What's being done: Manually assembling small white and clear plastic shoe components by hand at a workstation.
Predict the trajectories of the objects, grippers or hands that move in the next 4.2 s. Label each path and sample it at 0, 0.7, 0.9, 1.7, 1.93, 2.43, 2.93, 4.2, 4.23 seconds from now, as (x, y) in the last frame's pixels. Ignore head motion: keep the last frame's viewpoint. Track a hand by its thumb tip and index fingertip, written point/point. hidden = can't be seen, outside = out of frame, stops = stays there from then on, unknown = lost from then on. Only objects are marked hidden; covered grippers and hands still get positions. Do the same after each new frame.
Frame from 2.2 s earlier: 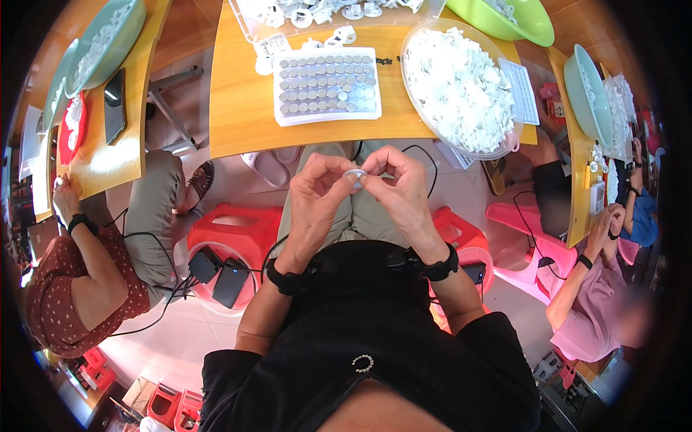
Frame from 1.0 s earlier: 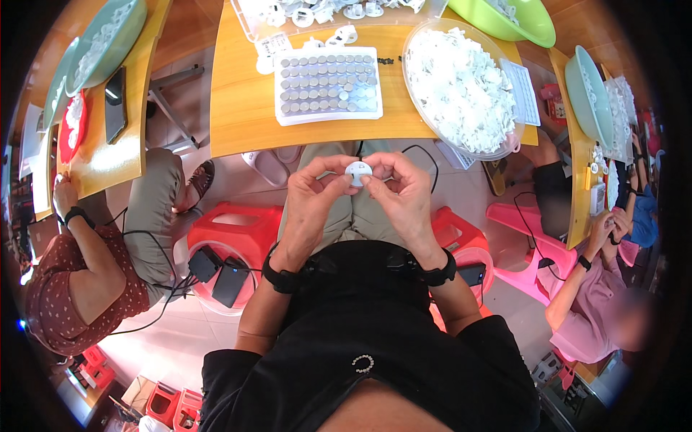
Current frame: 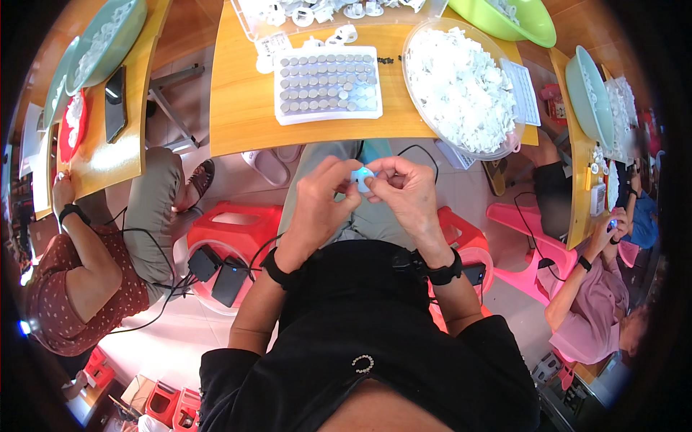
left hand: (355, 187)/(358, 169) (345, 181)/(352, 164) (351, 179)/(359, 165) outside unknown
right hand: (368, 179)/(365, 171) (363, 179)/(367, 171) (367, 179)/(371, 169) (517, 34)/(515, 19) (463, 99)/(460, 87) (426, 135)/(422, 126) (405, 141)/(401, 132) (274, 265)/(268, 209) (274, 264)/(266, 207)

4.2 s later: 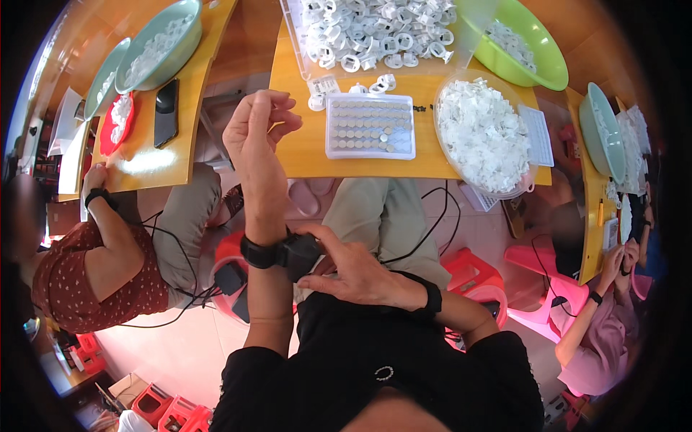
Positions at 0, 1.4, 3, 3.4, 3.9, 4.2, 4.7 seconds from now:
white plastic light-up ring: (317, 102) (334, 177) (376, 191) (375, 203) (377, 199) stops
silver button battery: hidden (389, 149) (380, 190) (378, 197) (381, 191) (385, 187) (380, 197)
left hand: (268, 98)/(281, 97) (316, 176)/(335, 162) (355, 194)/(363, 178) (357, 193)/(373, 187) (361, 193)/(378, 185) (356, 190)/(371, 182) (364, 196)/(373, 185)
right hand: (307, 281)/(305, 230) (395, 153)/(401, 148) (386, 194)/(387, 188) (385, 198)/(385, 192) (385, 192)/(385, 187) (392, 190)/(395, 183) (391, 203)/(388, 193)

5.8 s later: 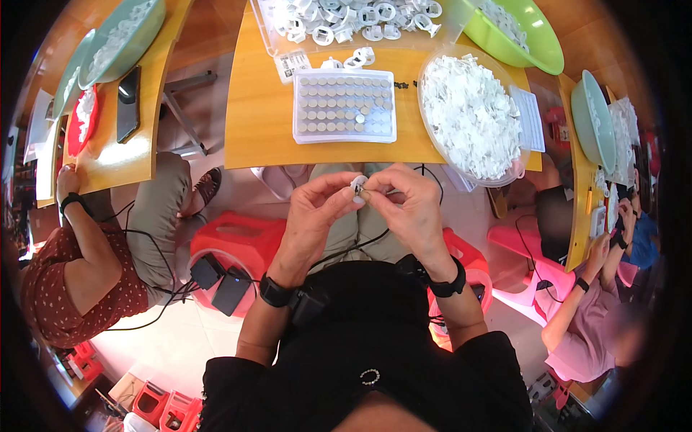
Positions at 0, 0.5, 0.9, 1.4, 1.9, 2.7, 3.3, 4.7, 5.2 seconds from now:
white plastic light-up ring: (358, 188) (360, 191) (347, 181) (339, 176) (342, 174) (344, 177) (346, 186) (368, 193) (367, 188)
silver button battery: hidden hidden hidden (358, 127) (350, 176) (346, 179) hidden hidden hidden
left hand: (349, 191)/(356, 177) (350, 193)/(358, 178) (331, 182)/(343, 168) (319, 176)/(333, 160) (322, 176)/(336, 160) (332, 179)/(340, 165) (337, 189)/(344, 174) (362, 198)/(367, 182) (354, 190)/(362, 174)
right hand: (369, 191)/(370, 185) (366, 191)/(372, 186) (367, 163)/(376, 154) (362, 128)/(372, 126) (362, 176)/(364, 170) (359, 181)/(356, 175) (358, 189)/(357, 181) (370, 191)/(377, 185) (460, 148)/(466, 141)

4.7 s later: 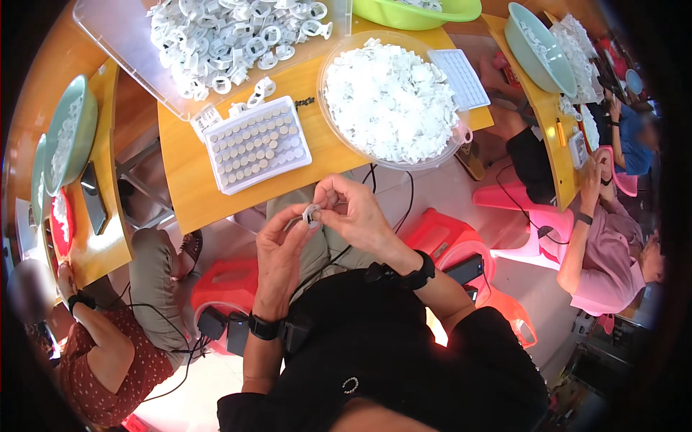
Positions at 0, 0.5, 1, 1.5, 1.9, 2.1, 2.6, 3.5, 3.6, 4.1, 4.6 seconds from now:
small white plastic cover: hidden hidden hidden (389, 128) (316, 215) (311, 222) (311, 222) (315, 214) (317, 213) (312, 217) (314, 209)
left hand: (305, 222)/(307, 205) (293, 218)/(297, 200) (302, 223)/(306, 207) (299, 222)/(307, 207) (292, 217)/(304, 202) (294, 220)/(306, 203) (298, 218)/(310, 204) (308, 213)/(311, 204) (311, 214)/(312, 204) (308, 214)/(309, 207) (314, 221)/(310, 197)
right hand: (313, 212)/(317, 204) (386, 138)/(390, 129) (386, 130)/(387, 122) (392, 129)/(392, 125) (327, 210)/(317, 201) (322, 220)/(314, 210) (321, 219)/(316, 211) (323, 213)/(325, 205) (323, 211)/(324, 205) (317, 214)/(318, 211) (321, 204)/(320, 197)

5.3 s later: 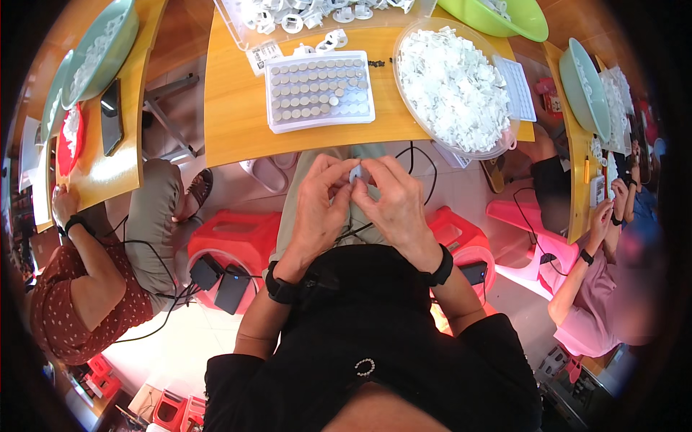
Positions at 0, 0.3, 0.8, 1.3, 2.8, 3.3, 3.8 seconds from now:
white plastic light-up ring: (355, 174) (357, 175) (355, 171) (369, 169) hidden hidden hidden
white plastic ring housing: (325, 46) (325, 46) (325, 46) (325, 46) (334, 36) (343, 181) (342, 189)
small white plastic cover: (355, 174) (357, 175) (355, 171) (369, 169) hidden hidden hidden
left hand: (351, 187)/(358, 162) (347, 186)/(357, 166) (348, 177)/(353, 163) (362, 176)/(373, 165) (335, 187)/(344, 176) (324, 175)/(338, 154) (325, 182)/(348, 168)
right hand: (362, 180)/(366, 168) (360, 180)/(366, 171) (363, 175)/(365, 163) (380, 176)/(385, 167) (341, 38)/(349, 35) (356, 166)/(349, 158) (357, 156)/(357, 148)

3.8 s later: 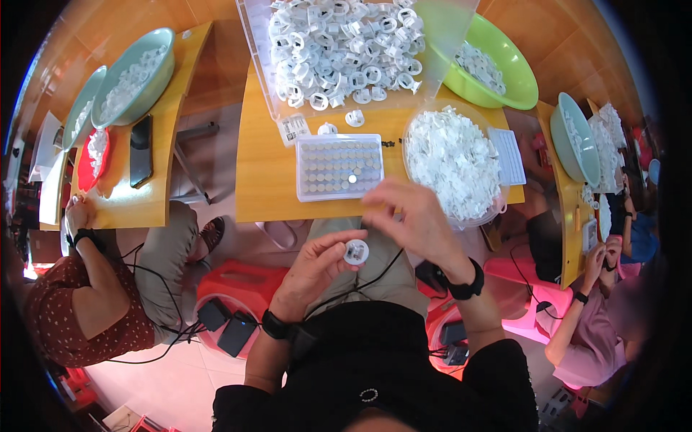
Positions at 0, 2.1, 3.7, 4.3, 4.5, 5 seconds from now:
white plastic ring housing: (356, 252) (345, 232) (343, 235) (335, 234) (338, 235) (341, 241)
silver button battery: hidden hidden (364, 172) (340, 232) (341, 235) hidden
left hand: (341, 245)/(360, 234) (332, 229)/(344, 217) (330, 231)/(345, 221) (321, 232)/(334, 220) (327, 231)/(338, 221) (333, 237)/(343, 228)
right hand: (369, 225)/(369, 218) (359, 244)/(354, 230) (369, 171)/(369, 169) (354, 233)/(352, 227) (352, 234)/(349, 232) (351, 241)/(350, 238)

